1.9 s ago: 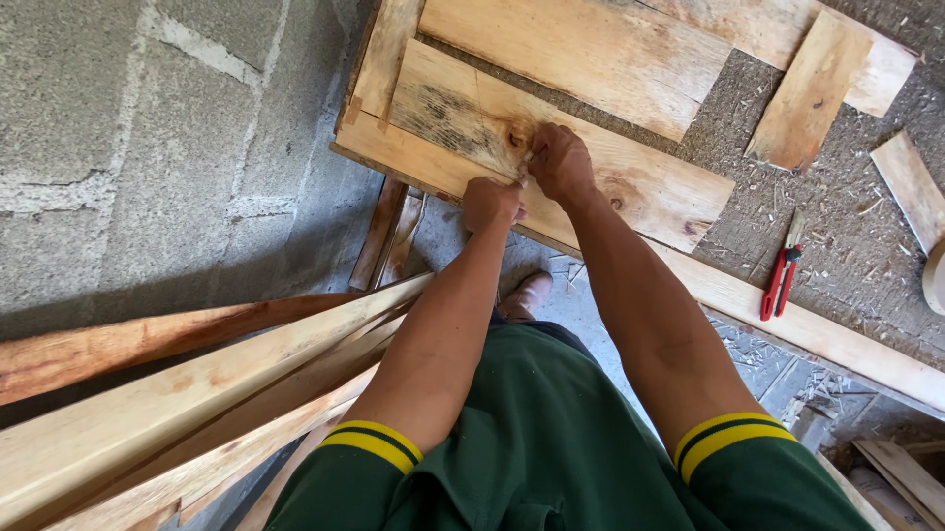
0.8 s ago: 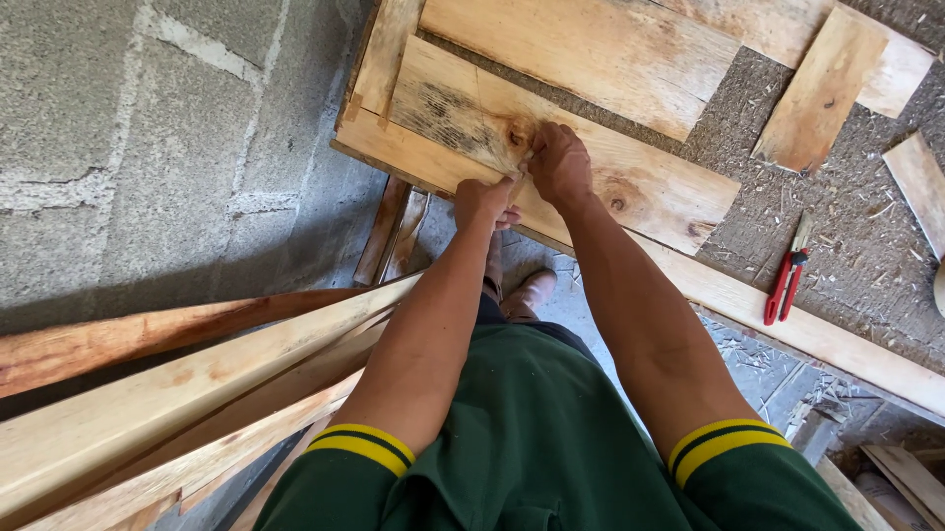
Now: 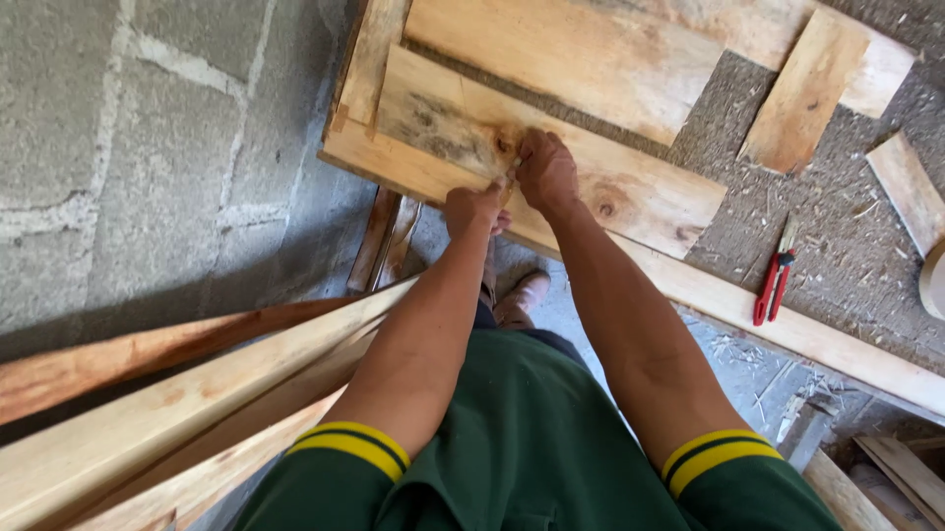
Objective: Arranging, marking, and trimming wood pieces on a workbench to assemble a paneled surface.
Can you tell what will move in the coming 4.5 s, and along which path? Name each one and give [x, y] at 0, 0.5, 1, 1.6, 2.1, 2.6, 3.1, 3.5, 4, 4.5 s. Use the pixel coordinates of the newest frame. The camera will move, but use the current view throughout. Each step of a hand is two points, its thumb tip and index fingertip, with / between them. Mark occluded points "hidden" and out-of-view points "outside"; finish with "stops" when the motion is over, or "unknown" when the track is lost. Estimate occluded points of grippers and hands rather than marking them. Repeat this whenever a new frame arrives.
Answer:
red utility knife: [777, 270] [777, 270] [777, 270] [777, 270] [777, 270] [777, 270] [777, 270] [782, 259] [774, 241] [537, 215]
right hand: [514, 169]/[527, 154] [516, 171]/[524, 156] [510, 167]/[522, 158] [509, 168]/[523, 157] [521, 168]/[522, 155] [519, 172]/[523, 152] [592, 182]/[587, 166] [761, 263]/[802, 263] [755, 243]/[763, 238] [563, 226]/[546, 210]

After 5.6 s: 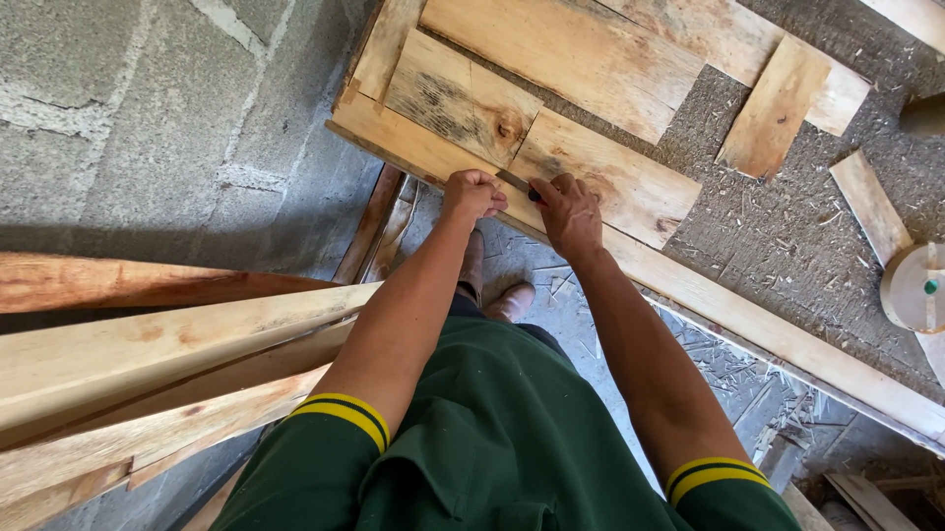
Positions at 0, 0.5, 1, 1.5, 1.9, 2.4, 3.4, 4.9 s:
red utility knife: [533, 193] [534, 195] [537, 196] [623, 213] [758, 256] [753, 245] stops
small strip of brown tape: [495, 180] [493, 181] [496, 182] hidden hidden hidden hidden [507, 165]
left hand: [499, 181]/[501, 183] [497, 181]/[499, 181] [498, 181]/[501, 184] [471, 173]/[470, 173] [455, 154]/[414, 118] [440, 128]/[388, 92] [455, 139]/[382, 93] [417, 129]/[426, 128]
right hand: [540, 207]/[532, 182] [539, 207]/[531, 181] [542, 212]/[535, 187] [622, 231]/[624, 207] [744, 268]/[767, 263] [661, 208]/[691, 197] [503, 188]/[531, 158] [510, 159]/[511, 148]

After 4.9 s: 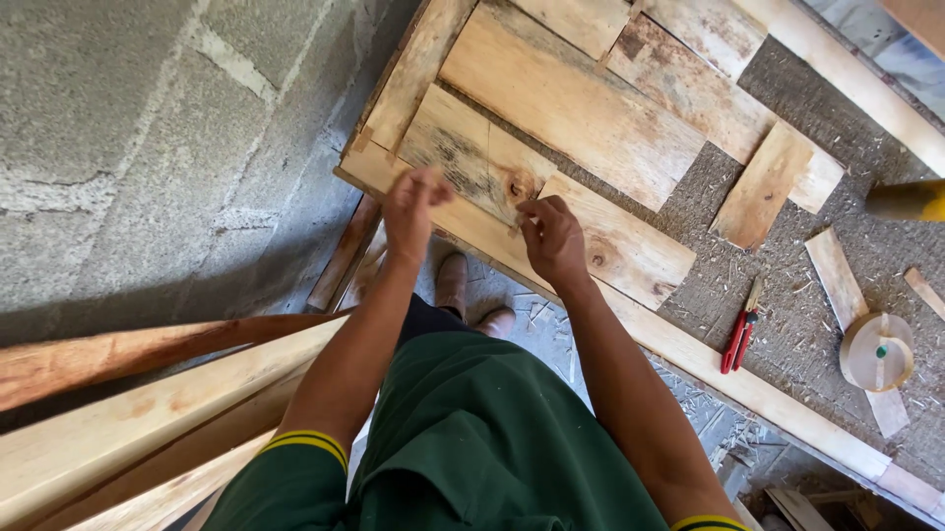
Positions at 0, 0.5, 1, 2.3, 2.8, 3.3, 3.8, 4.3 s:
small strip of brown tape: [518, 221] [494, 225] [494, 217] [686, 255] [703, 270] [691, 234] [661, 193] [658, 166]
left hand: [430, 174]/[438, 171] [489, 229]/[496, 227] [488, 226]/[490, 218] [630, 190]/[641, 161] [624, 188]/[636, 145] [636, 111]/[634, 63] [658, 35]/outside [649, 35]/outside
right hand: [522, 216]/[523, 206] [498, 226]/[496, 218] [498, 218]/[502, 222] [689, 263]/[693, 264] [701, 273]/[702, 272] [691, 234]/[692, 233] [667, 198]/[669, 197] [664, 172]/[665, 171]

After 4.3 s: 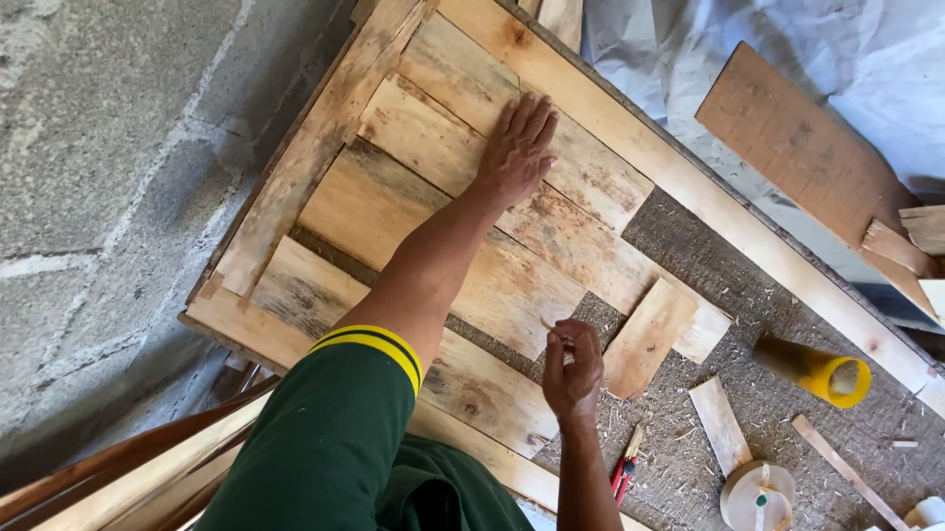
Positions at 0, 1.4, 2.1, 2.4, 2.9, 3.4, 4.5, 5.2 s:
short wood veneer piece with small knot: [648, 339] [648, 339] [648, 339] [648, 339] [648, 339] [648, 339] [648, 339] [663, 374]
small strip of brown tape: [548, 324] [559, 98] [555, 97] [554, 95] [552, 95] [549, 91] [557, 104] [557, 104]
left hand: [555, 161]/[554, 110] [563, 159]/[543, 120] [562, 160]/[542, 124] [562, 159]/[544, 133] [557, 159]/[543, 129] [558, 161]/[538, 125] [569, 210]/[568, 158] [460, 433]/[445, 392]
right hand: [554, 332]/[555, 331] [570, 103]/[569, 106] [563, 97]/[565, 99] [555, 101]/[567, 98] [549, 92]/[595, 85] [549, 91]/[593, 85] [632, 459]/[657, 452] [611, 388]/[671, 387]

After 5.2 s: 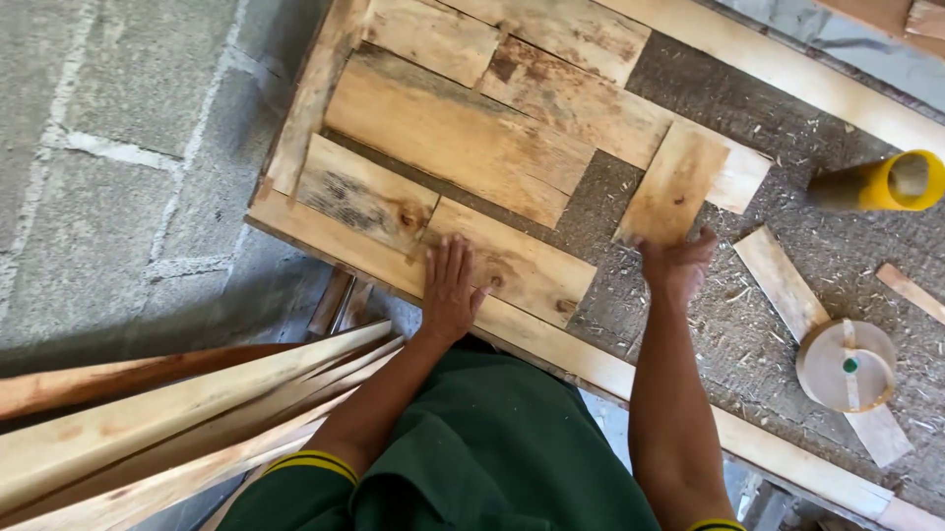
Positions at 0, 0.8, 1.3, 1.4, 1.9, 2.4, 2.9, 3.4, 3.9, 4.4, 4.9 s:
short wood veneer piece with small knot: [673, 186] [491, 299] [512, 273] [531, 272] [611, 281] [649, 301] [663, 193] [687, 115] [684, 108] [679, 113] [675, 113]
left hand: [487, 285]/[466, 244] [454, 270]/[463, 254] [460, 267]/[460, 258] [477, 268]/[475, 261] [556, 294]/[552, 282] [604, 277]/[604, 255] [599, 163]/[601, 144] [578, 132]/[602, 103] [587, 128]/[610, 95] [582, 125]/[609, 94] [589, 129]/[608, 95]
right hand: [641, 241]/[707, 229] [531, 342]/[539, 325] [561, 345]/[571, 327] [585, 341]/[590, 330] [699, 339]/[676, 333] [718, 328]/[706, 306] [706, 237]/[723, 221] [732, 148]/[755, 139] [723, 145]/[744, 145] [729, 151]/[735, 149] [727, 150]/[734, 148]

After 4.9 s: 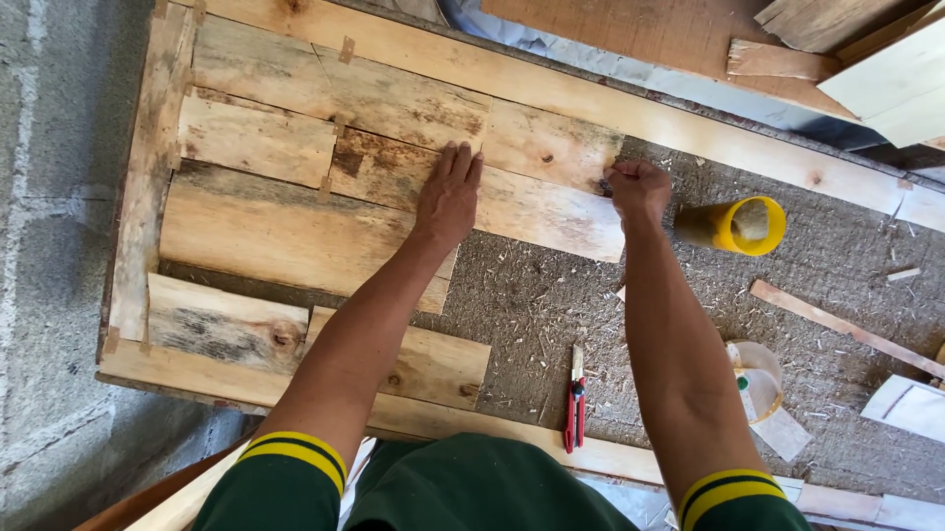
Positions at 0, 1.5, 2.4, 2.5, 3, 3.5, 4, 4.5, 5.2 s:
red utility knife: [576, 398] [576, 398] [605, 358] [612, 321] [626, 162] [619, 160] [617, 159] [616, 159] [615, 166]
left hand: [467, 190]/[476, 152] [485, 182]/[470, 152] [604, 164]/[611, 119] [602, 163]/[608, 119] [597, 163]/[615, 121] stops
right hand: [609, 174]/[615, 170] [617, 293]/[622, 281] [598, 371]/[614, 366] [604, 336]/[620, 332] [621, 210]/[642, 156] [618, 214]/[632, 154] [610, 211]/[632, 153] [607, 214]/[629, 156] [617, 212]/[617, 172]

